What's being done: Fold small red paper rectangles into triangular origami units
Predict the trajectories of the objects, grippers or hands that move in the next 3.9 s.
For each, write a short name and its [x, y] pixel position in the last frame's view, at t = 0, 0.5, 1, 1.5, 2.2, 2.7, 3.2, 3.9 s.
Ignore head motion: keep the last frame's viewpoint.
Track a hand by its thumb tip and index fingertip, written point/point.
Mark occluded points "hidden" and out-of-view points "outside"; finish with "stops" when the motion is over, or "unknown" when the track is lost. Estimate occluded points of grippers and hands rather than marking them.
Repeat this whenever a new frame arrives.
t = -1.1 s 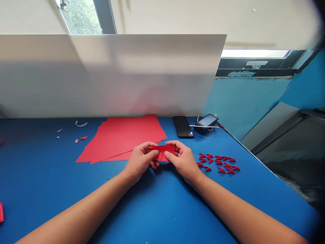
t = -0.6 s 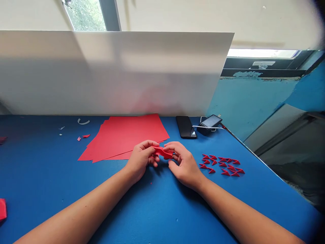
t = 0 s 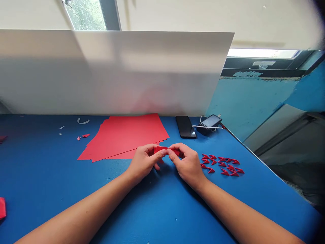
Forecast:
left hand: [167, 151]/[167, 152] [166, 151]/[166, 151] [165, 150]/[166, 153] [164, 148]/[165, 153] [165, 148]/[165, 154] [161, 146]/[163, 153] stops
right hand: [168, 151]/[167, 151] [167, 149]/[167, 150] [167, 148]/[166, 151] [167, 148]/[167, 150] [167, 147]/[166, 150] [171, 146]/[168, 148] [172, 145]/[169, 146] [173, 145]/[171, 144]

